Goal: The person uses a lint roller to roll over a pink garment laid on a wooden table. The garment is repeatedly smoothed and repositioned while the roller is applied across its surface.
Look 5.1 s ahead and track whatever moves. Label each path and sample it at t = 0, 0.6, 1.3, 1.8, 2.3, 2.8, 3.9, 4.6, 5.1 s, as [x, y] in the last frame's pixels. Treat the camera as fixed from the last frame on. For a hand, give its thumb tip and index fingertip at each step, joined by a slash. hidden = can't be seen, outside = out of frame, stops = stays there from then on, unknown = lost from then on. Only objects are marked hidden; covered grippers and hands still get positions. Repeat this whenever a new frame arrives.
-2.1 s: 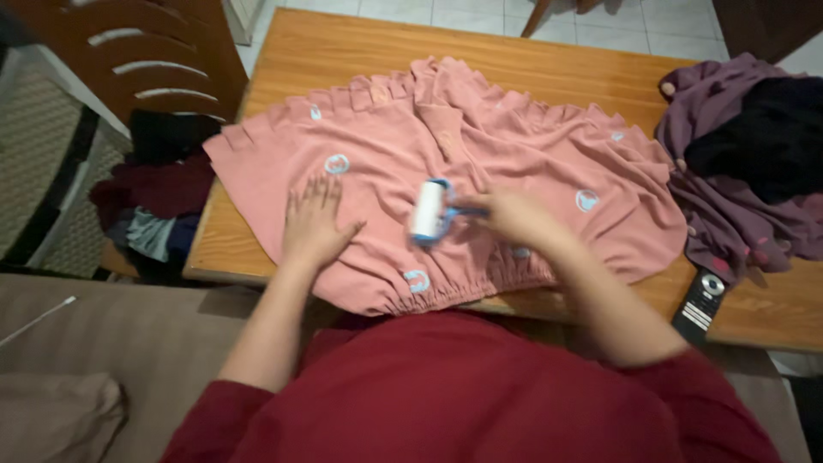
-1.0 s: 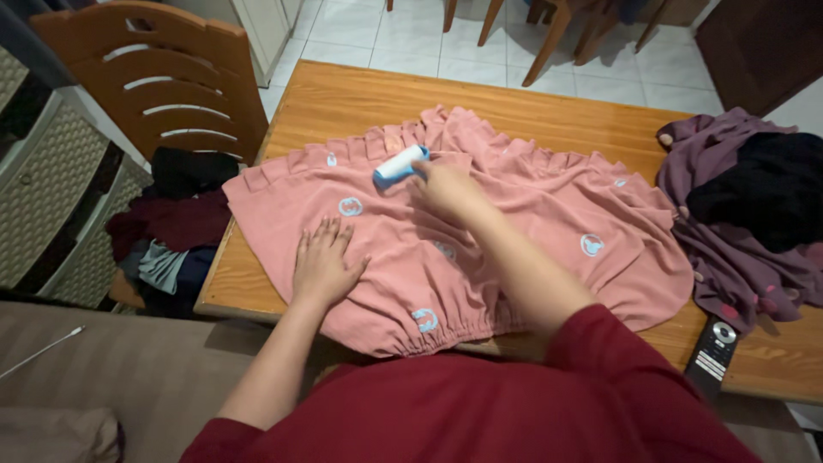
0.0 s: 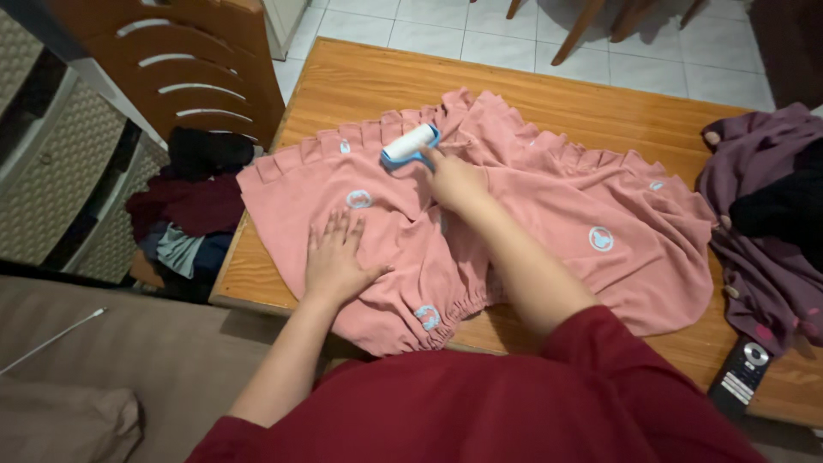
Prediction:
blue and white lint roller: [414, 150] [611, 198] [638, 251] [431, 257] [485, 274] [398, 236] [391, 180] [432, 161] [513, 238]
pink ruffled shorts: [463, 225] [473, 228] [486, 238] [507, 224] [503, 237] [513, 238] [504, 233] [496, 237] [488, 243]
left hand: [387, 270]/[358, 217] [432, 173]/[426, 156] [452, 222]/[451, 187] [375, 242]/[378, 233] [340, 261]/[324, 216] [348, 237]/[335, 209] [430, 266]/[380, 203] [434, 268]/[396, 206] [431, 272]/[403, 224]
right hand: [419, 169]/[423, 149] [597, 241]/[610, 216] [659, 285]/[666, 266] [463, 264]/[448, 246] [512, 286]/[502, 270] [414, 244]/[404, 229] [405, 188]/[400, 175] [444, 166]/[445, 158] [534, 254]/[532, 236]

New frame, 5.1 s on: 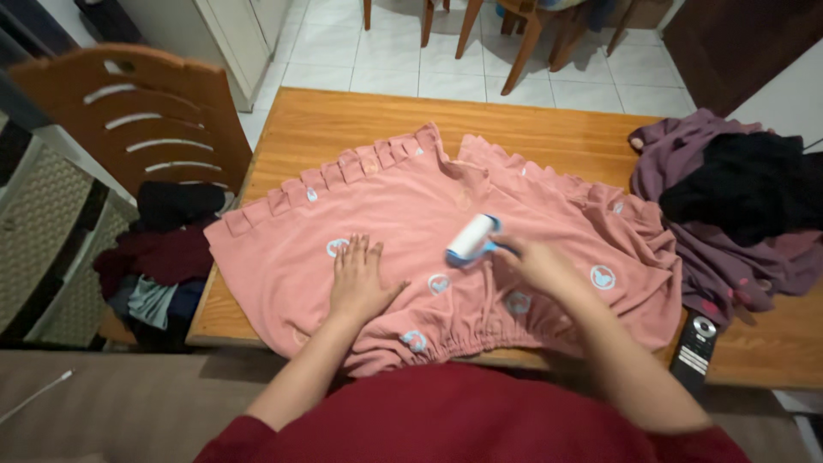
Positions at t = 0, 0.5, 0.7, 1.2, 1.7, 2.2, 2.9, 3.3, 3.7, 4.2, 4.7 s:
blue and white lint roller: [478, 243] [441, 265] [367, 227] [470, 275] [353, 219] [421, 254] [266, 232] [464, 277] [494, 261] [446, 219] [440, 216]
pink ruffled shorts: [457, 251] [459, 249] [460, 252] [455, 252] [464, 250] [454, 257] [452, 227] [453, 248] stops
left hand: [407, 283]/[377, 241] [390, 265]/[356, 234] [384, 267]/[350, 235] [367, 277]/[358, 251] [294, 261]/[267, 230] [261, 281]/[249, 264] [244, 236]/[242, 225] [259, 269]/[245, 256] [417, 264]/[400, 226] [433, 282]/[391, 228] [431, 282]/[387, 225]
right hand: [498, 256]/[496, 240] [461, 273]/[456, 258] [379, 234]/[376, 222] [492, 282]/[486, 272] [370, 223]/[367, 212] [444, 259]/[434, 249] [286, 240]/[277, 229] [487, 285]/[479, 274] [515, 273]/[508, 258] [460, 231]/[458, 215] [457, 231]/[453, 216]

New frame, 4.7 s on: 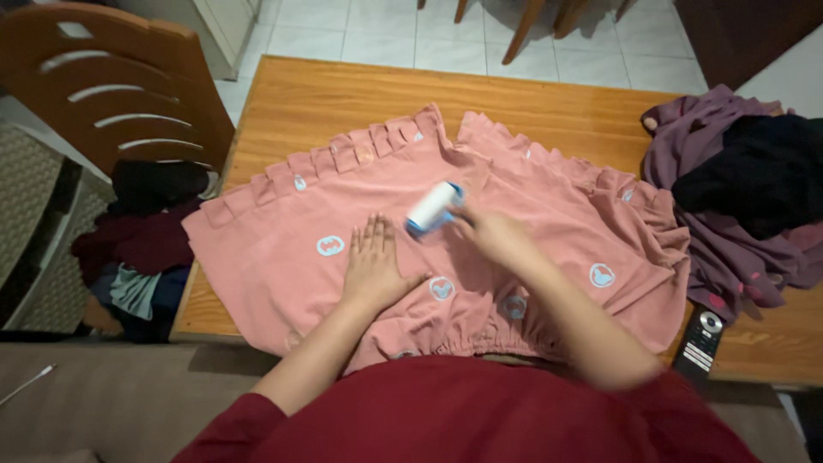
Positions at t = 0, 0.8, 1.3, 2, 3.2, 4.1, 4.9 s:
blue and white lint roller: [438, 210] [554, 300] [548, 214] [567, 319] [588, 276] [584, 270] [552, 241]
pink ruffled shorts: [450, 242] [447, 245] [433, 233] [426, 243] [413, 246] [423, 235] [429, 237]
left hand: [427, 279]/[383, 219] [419, 268]/[393, 224] [369, 271]/[364, 217] [447, 323]/[429, 253] [455, 258]/[440, 216] [458, 264]/[441, 203] [460, 262]/[442, 200]
right hand: [456, 226]/[453, 210] [586, 320]/[583, 295] [555, 246]/[549, 231] [595, 342]/[586, 318] [619, 293]/[613, 271] [610, 283]/[602, 264] [575, 257]/[567, 233]

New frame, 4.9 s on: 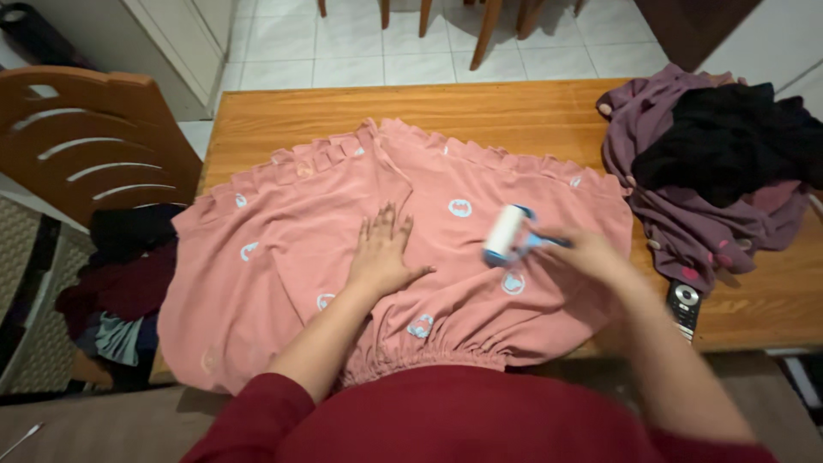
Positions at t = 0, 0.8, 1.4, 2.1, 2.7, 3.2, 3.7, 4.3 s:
blue and white lint roller: [517, 237] [447, 188] [585, 271] [524, 225] [453, 289] [532, 237] [506, 287] [544, 300]
pink ruffled shorts: [396, 251] [394, 249] [388, 260] [385, 241] [391, 236] [396, 236] [388, 261] [382, 270]
left hand: [430, 271]/[404, 213] [435, 270]/[410, 213] [381, 273]/[376, 250] [352, 278]/[332, 242] [367, 331]/[349, 281] [376, 346]/[380, 315] [390, 328]/[390, 313] [405, 314]/[405, 278]
right hand: [540, 249]/[530, 227] [464, 194]/[461, 178] [603, 305]/[615, 278] [535, 250]/[552, 228] [485, 305]/[474, 281] [547, 269]/[546, 260] [532, 315]/[523, 310] [575, 333]/[577, 300]

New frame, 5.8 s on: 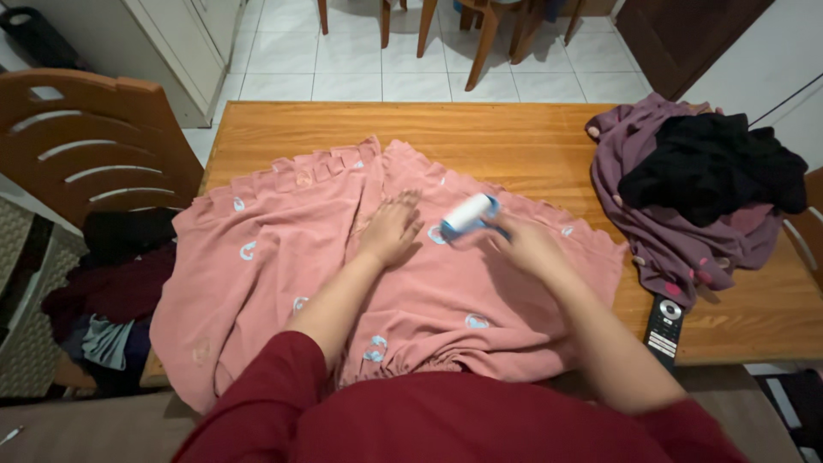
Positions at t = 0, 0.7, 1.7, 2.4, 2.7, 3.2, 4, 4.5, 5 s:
blue and white lint roller: [473, 219] [558, 288] [610, 270] [456, 277] [566, 273] [382, 282] [466, 309] [606, 259] [602, 305]
pink ruffled shorts: [375, 270] [367, 265] [368, 264] [375, 262] [366, 267] [375, 260] [363, 266] [367, 265] [358, 258]
left hand: [421, 225]/[416, 195] [431, 233]/[411, 194] [426, 243]/[416, 220] [379, 288]/[382, 250] [370, 292]/[371, 259] [364, 267]/[367, 242] [428, 280]/[437, 251] [448, 295]/[443, 251] [492, 290]/[489, 232]
right hand: [490, 236]/[486, 217] [578, 310]/[578, 290] [639, 291]/[632, 272] [489, 273]/[476, 260] [592, 269]/[584, 256] [404, 273]/[395, 260] [494, 292]/[478, 284] [643, 266]/[635, 249] [613, 342]/[617, 314]

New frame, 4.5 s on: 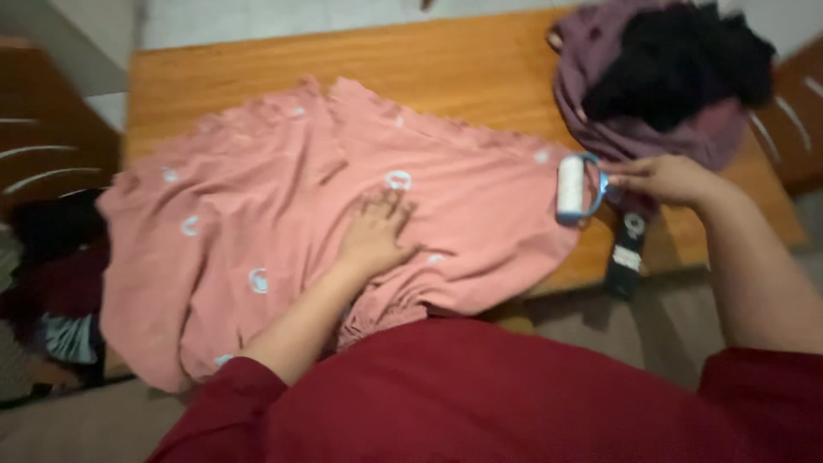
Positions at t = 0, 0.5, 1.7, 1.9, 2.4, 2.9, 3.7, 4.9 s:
blue and white lint roller: [584, 188] [580, 237] [431, 139] [384, 122] [540, 149] [390, 110] [448, 148] [440, 150]
pink ruffled shorts: [334, 225] [323, 219] [336, 225] [334, 224] [328, 212] [330, 220] [347, 227] [342, 259]
left hand: [424, 246]/[414, 201] [469, 235]/[460, 175] [361, 147]/[355, 119] [359, 143]/[357, 118] [357, 131]/[353, 106] [356, 138]/[353, 112] [358, 208]/[353, 184] [268, 277]/[227, 239]
right hand: [621, 191]/[614, 174] [592, 272]/[596, 244] [449, 148]/[444, 131] [405, 133]/[402, 120] [569, 157]/[563, 145] [412, 116]/[409, 104] [477, 180]/[477, 170] [460, 186]/[462, 171]

